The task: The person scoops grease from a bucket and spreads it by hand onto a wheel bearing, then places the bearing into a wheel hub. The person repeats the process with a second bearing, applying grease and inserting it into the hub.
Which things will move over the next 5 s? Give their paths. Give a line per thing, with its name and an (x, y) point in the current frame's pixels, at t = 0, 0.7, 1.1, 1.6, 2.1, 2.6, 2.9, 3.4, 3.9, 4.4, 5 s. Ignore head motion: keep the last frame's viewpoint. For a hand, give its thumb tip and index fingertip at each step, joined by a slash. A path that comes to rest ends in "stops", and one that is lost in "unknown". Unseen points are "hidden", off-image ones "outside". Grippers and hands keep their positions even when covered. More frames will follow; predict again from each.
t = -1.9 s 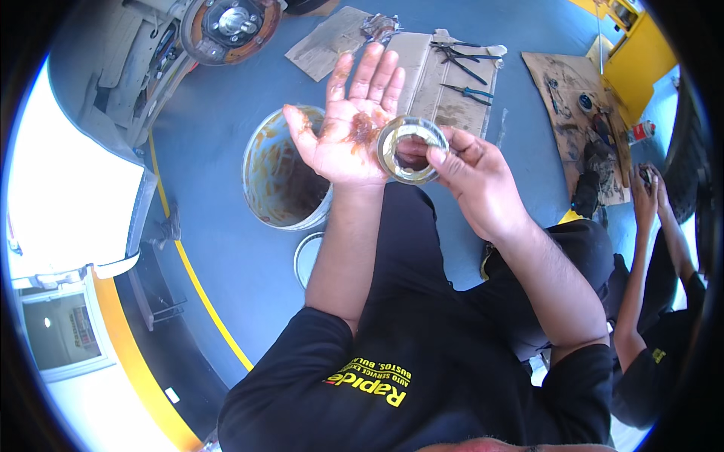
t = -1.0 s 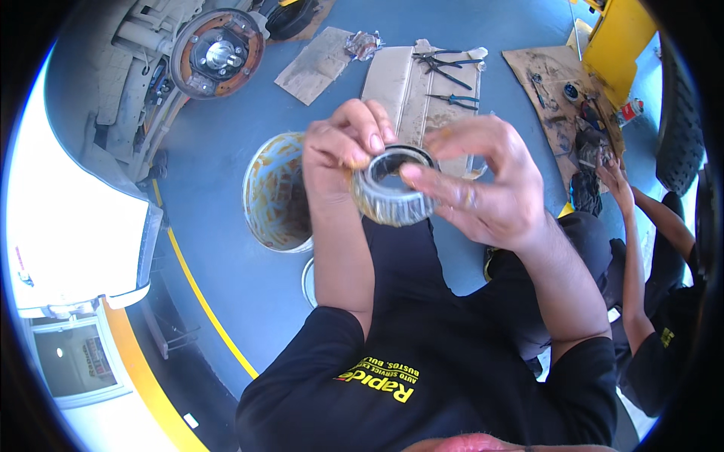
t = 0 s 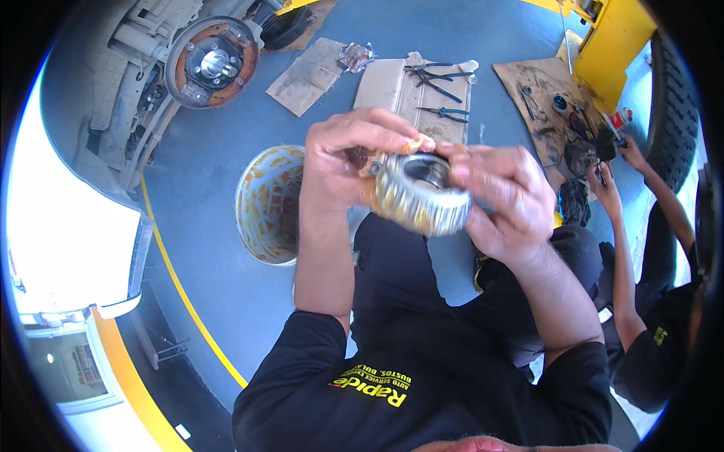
greasy tapered roller wheel bearing: (421, 192) (434, 141) (425, 150) (413, 166) (419, 165) (441, 139) (435, 147) (434, 169) (440, 155) (431, 149) (412, 166)
left hand: (404, 201)/(406, 135) (319, 97)/(369, 80) (314, 113)/(385, 74) (320, 104)/(379, 82) (347, 106)/(381, 77) (447, 177)/(410, 104) (429, 183)/(407, 103) (396, 191)/(443, 130) (381, 144)/(415, 112) (276, 139)/(367, 51) (283, 137)/(349, 59)
right hand: (447, 198)/(451, 170) (443, 140)/(441, 127) (425, 161)/(427, 139) (415, 169)/(410, 157) (424, 163)/(415, 150) (465, 131)/(438, 126) (457, 138)/(432, 127) (448, 172)/(427, 138) (457, 154)/(435, 133) (439, 143)/(423, 128) (413, 185)/(412, 149)

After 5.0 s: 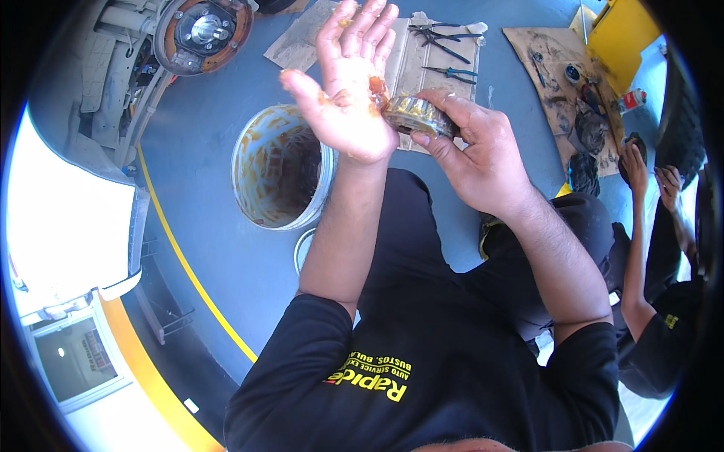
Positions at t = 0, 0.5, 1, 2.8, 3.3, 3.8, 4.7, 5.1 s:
greasy tapered roller wheel bearing: (420, 116) (422, 125) (453, 97) (417, 142) (418, 134) (432, 113) (491, 83) (477, 92)
left hand: (272, 85)/(347, 1) (317, 72)/(365, 11) (452, 127)/(411, 54) (266, 86)/(347, 15) (353, 147)/(423, 75) (375, 126)/(422, 60) (347, 15)/outside (355, 4)/outside
right hand: (420, 137)/(419, 97) (425, 113)/(416, 113) (479, 75)/(448, 77) (418, 162)/(414, 124) (433, 156)/(418, 147) (454, 138)/(438, 113) (500, 72)/(490, 71) (471, 94)/(472, 79)

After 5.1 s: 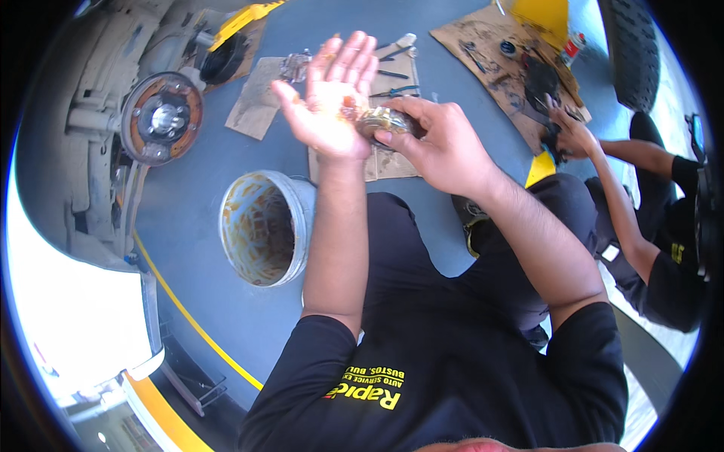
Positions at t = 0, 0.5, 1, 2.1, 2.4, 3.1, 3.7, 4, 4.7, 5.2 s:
greasy tapered roller wheel bearing: (386, 125) (404, 108) (382, 110) (382, 175) (370, 150) (353, 168) (358, 179) (353, 191) (363, 137) (355, 155)
left hand: (263, 89)/(334, 38) (294, 97)/(330, 71) (368, 125)/(364, 102) (372, 189)/(366, 165) (343, 164)/(351, 145) (248, 186)/(273, 130) (233, 186)/(265, 124) (239, 184)/(276, 120) (334, 173)/(345, 153) (331, 170)/(343, 146)
right hand: (378, 132)/(381, 114) (405, 96)/(395, 102) (392, 93)/(380, 93) (403, 162)/(383, 159) (386, 154)/(369, 140) (354, 184)/(343, 155) (356, 187)/(354, 167) (350, 190)/(348, 171) (370, 148)/(364, 127) (384, 174)/(352, 163)

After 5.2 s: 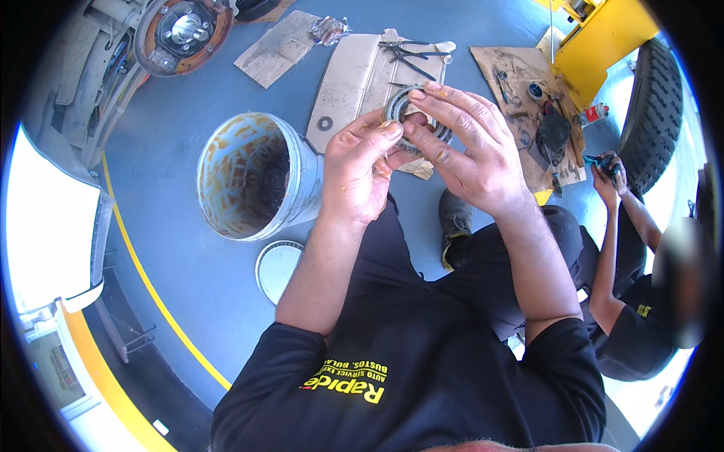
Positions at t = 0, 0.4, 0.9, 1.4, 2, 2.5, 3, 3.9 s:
greasy tapered roller wheel bearing: (416, 118) (420, 117) (413, 128) (399, 138) (403, 123) (395, 113) (410, 108) (415, 110)
left hand: (386, 122)/(403, 105) (392, 123)/(405, 105) (288, 106)/(342, 77) (301, 102)/(363, 69) (310, 103)/(352, 77) (301, 85)/(340, 51) (310, 84)/(349, 58) (317, 75)/(368, 61)
right hand: (435, 147)/(416, 123) (446, 116)/(433, 112) (412, 127)/(416, 121) (393, 149)/(403, 134) (393, 145)/(401, 127) (401, 116)/(394, 104) (428, 105)/(411, 95) (425, 102)/(411, 95)

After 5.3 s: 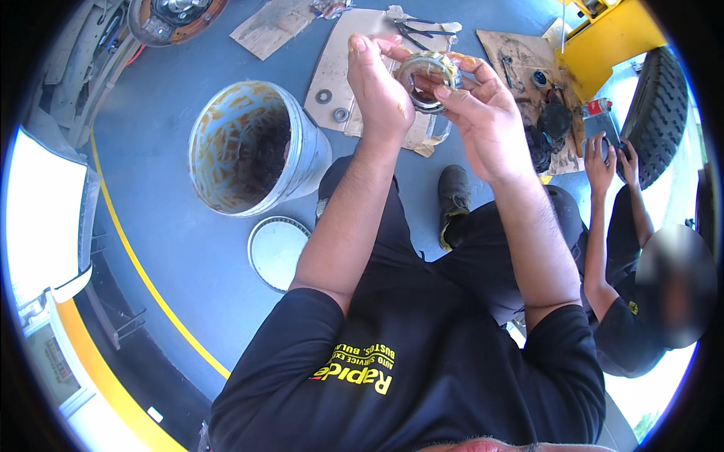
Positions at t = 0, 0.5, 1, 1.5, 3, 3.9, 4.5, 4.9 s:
greasy tapered roller wheel bearing: (428, 81) (431, 75) (435, 62) (468, 63) (459, 68) (461, 81) (465, 82) (478, 86)
left hand: (348, 42)/(397, 45) (369, 41)/(396, 26) (383, 49)/(404, 62) (378, 22)/(419, 16) (438, 45)/(439, 40) (437, 75)/(432, 61) (444, 92)/(436, 64) (471, 103)/(464, 77)
right hand: (441, 85)/(441, 57) (435, 92)/(437, 55) (431, 90)/(442, 49) (461, 79)/(461, 58) (487, 65)/(459, 56) (458, 104)/(476, 50) (481, 77)/(472, 59) (484, 67)/(471, 57)

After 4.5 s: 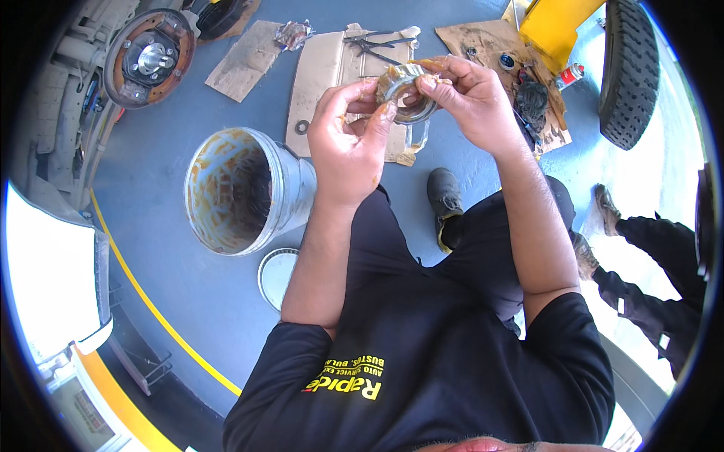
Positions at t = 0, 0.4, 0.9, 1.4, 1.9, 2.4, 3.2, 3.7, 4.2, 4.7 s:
greasy tapered roller wheel bearing: (407, 93) (419, 93) (447, 57) outside hidden hidden hidden hidden hidden hidden
left hand: (389, 107)/(376, 83) (417, 111)/(398, 90) (438, 74)/(410, 60) unknown
right hand: (420, 84)/(411, 68) (420, 73)/(411, 65) (447, 39)/(438, 34) outside unknown

